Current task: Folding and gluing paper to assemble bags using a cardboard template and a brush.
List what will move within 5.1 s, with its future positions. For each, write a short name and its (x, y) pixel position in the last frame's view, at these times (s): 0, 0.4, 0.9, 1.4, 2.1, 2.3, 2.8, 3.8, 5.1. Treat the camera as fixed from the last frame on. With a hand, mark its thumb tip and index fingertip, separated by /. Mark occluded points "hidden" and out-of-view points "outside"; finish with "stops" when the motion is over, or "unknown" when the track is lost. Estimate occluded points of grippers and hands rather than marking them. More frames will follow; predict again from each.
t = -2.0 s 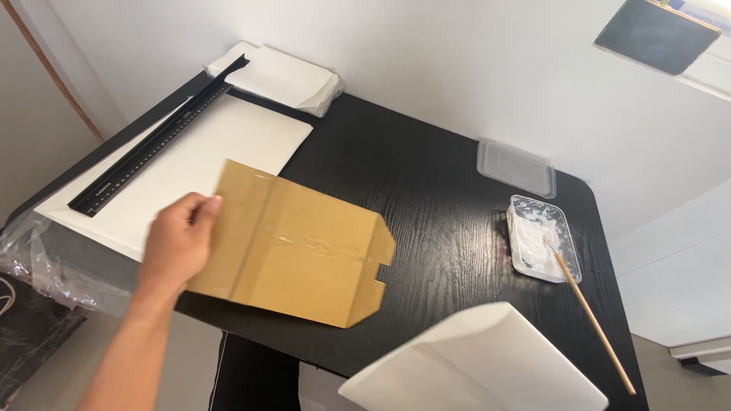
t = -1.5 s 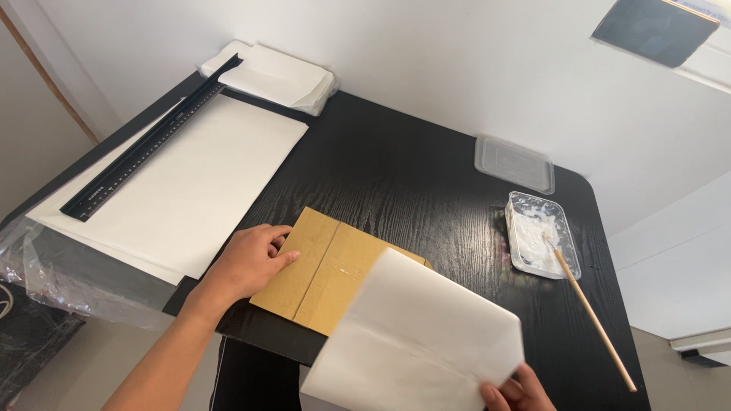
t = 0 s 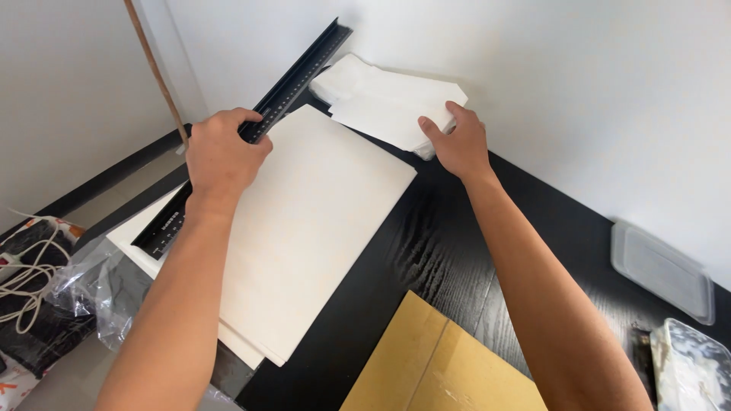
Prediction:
black ruler: (246, 137) (257, 141) (259, 145) (261, 154) (270, 162) (272, 165) (257, 166) (295, 182) (293, 183)
white paper sheet: (291, 228) (291, 228) (291, 228) (291, 228) (291, 228) (291, 228) (291, 228) (298, 241) (308, 256)
left hand: (261, 143)/(258, 125) (272, 146)/(268, 129) (270, 155)/(268, 137) (273, 161)/(271, 145) (282, 169)/(281, 154) (284, 174)/(284, 158) (272, 165)/(264, 156) (236, 216)/(234, 187) (236, 213)/(236, 184)
right hand: (422, 119)/(451, 105) (376, 155)/(399, 123) (377, 137)/(395, 118) (375, 136)/(397, 117) (366, 131)/(397, 112) (367, 130)/(395, 112) (328, 280)/(316, 244) (307, 336)/(292, 335) (303, 378)/(290, 329)

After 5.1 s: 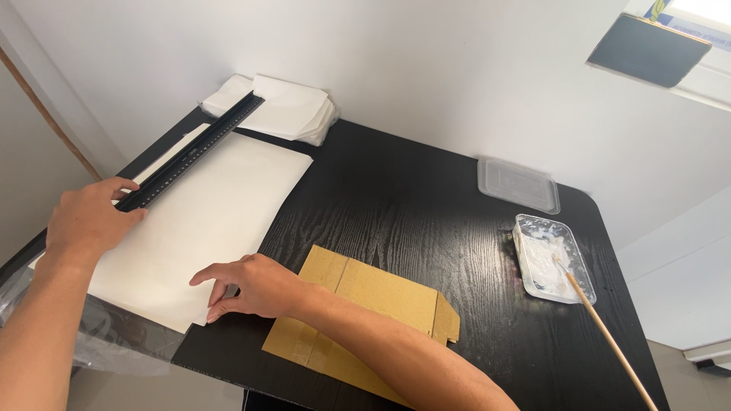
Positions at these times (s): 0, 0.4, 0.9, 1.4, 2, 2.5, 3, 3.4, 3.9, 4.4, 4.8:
brown cardboard template: (371, 306) (371, 306) (396, 313) (442, 333) (478, 348) (495, 353) (498, 362) (500, 392) (509, 389) (429, 264) (419, 270)
white paper sheet: (196, 223) (197, 234) (241, 274) (300, 306) (333, 273) (349, 320) (338, 320) (338, 317) (341, 316) (369, 345) (364, 338)
left hand: (138, 209)/(136, 187) (145, 211)/(143, 195) (189, 219)/(197, 200) (260, 253)/(270, 234) (324, 284)/(335, 269) (350, 335)/(354, 296) (314, 299)/(347, 287) (332, 300)/(348, 290) (342, 302)/(352, 291) (374, 315)/(384, 305) (276, 250)/(267, 220)
right hand: (207, 316)/(193, 284) (245, 331)/(241, 316) (324, 361)/(330, 354) (378, 381)/(384, 376) (455, 339)/(471, 295) (481, 328)/(510, 291) (490, 337)/(502, 316) (493, 362)/(495, 333) (495, 362)/(511, 337) (469, 240)/(471, 237) (459, 253)/(458, 245)

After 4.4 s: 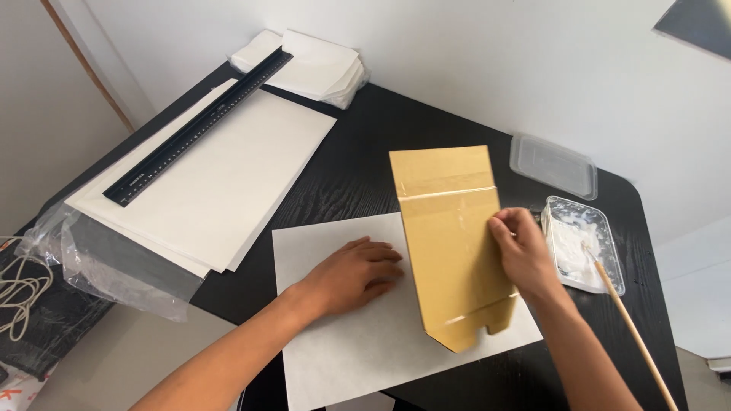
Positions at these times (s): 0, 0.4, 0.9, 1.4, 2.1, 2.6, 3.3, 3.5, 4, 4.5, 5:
brown cardboard template: (451, 242) (439, 246) stops
black ruler: (200, 124) (200, 124) (200, 124) (193, 130) (172, 131) (177, 136) (193, 140) (201, 137) (208, 131) stops
white paper sheet: (383, 314) (379, 307) (379, 307) (379, 307) (379, 307) (379, 307) (379, 307) (379, 307) (389, 304) stops
left hand: (391, 286)/(401, 277) (298, 213)/(290, 183) (276, 207)/(271, 183) (169, 179)/(154, 155) (152, 167)/(139, 146) (154, 170)/(138, 150) (166, 188)/(153, 172) (183, 189)/(172, 170) (368, 294)/(372, 273) (371, 278)/(373, 261) (375, 279)/(377, 259)
right hand: (496, 221)/(499, 218) (484, 234)/(483, 225) (478, 236)/(478, 224) (441, 244)/(445, 227) (289, 229)/(278, 226) (285, 226)/(277, 217) (355, 251)/(349, 246) (439, 245)/(435, 234) (507, 240)/(518, 226) (472, 256)/(473, 233) (478, 247)/(486, 232)

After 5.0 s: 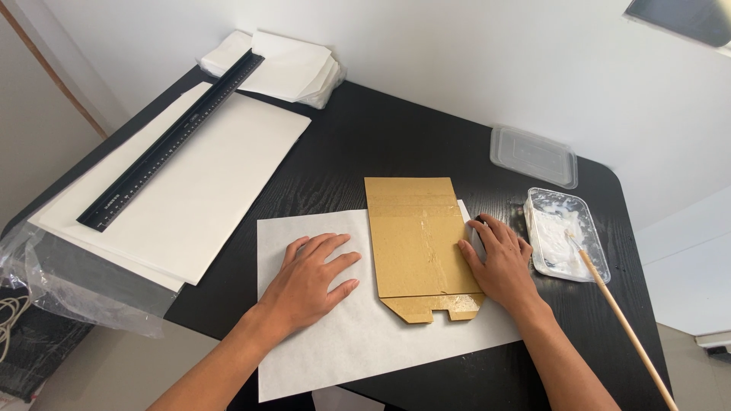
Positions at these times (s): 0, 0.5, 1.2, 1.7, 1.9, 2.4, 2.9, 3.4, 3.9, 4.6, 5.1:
brown cardboard template: (420, 245) (414, 246) (419, 248) (418, 251) (414, 250) (399, 242) (397, 237) (395, 237) (395, 237) (396, 236) (389, 236)
left hand: (356, 280)/(358, 259) (351, 266)/(348, 261) (350, 270)/(355, 259) (351, 266)/(351, 266) (350, 270)/(354, 264) (348, 267)/(347, 253) (340, 259)/(345, 236) (340, 258)/(342, 235) (344, 258)/(341, 239) (337, 255)/(338, 237) (334, 254)/(337, 236)
right hand: (461, 241)/(468, 226) (455, 243)/(453, 225) (487, 246)/(468, 231) (478, 246)/(464, 230) (482, 249)/(466, 228) (479, 253)/(454, 226) (468, 252)/(455, 232) (460, 253)/(442, 233) (454, 252)/(443, 235) (457, 252)/(447, 238) (463, 255)/(439, 233)

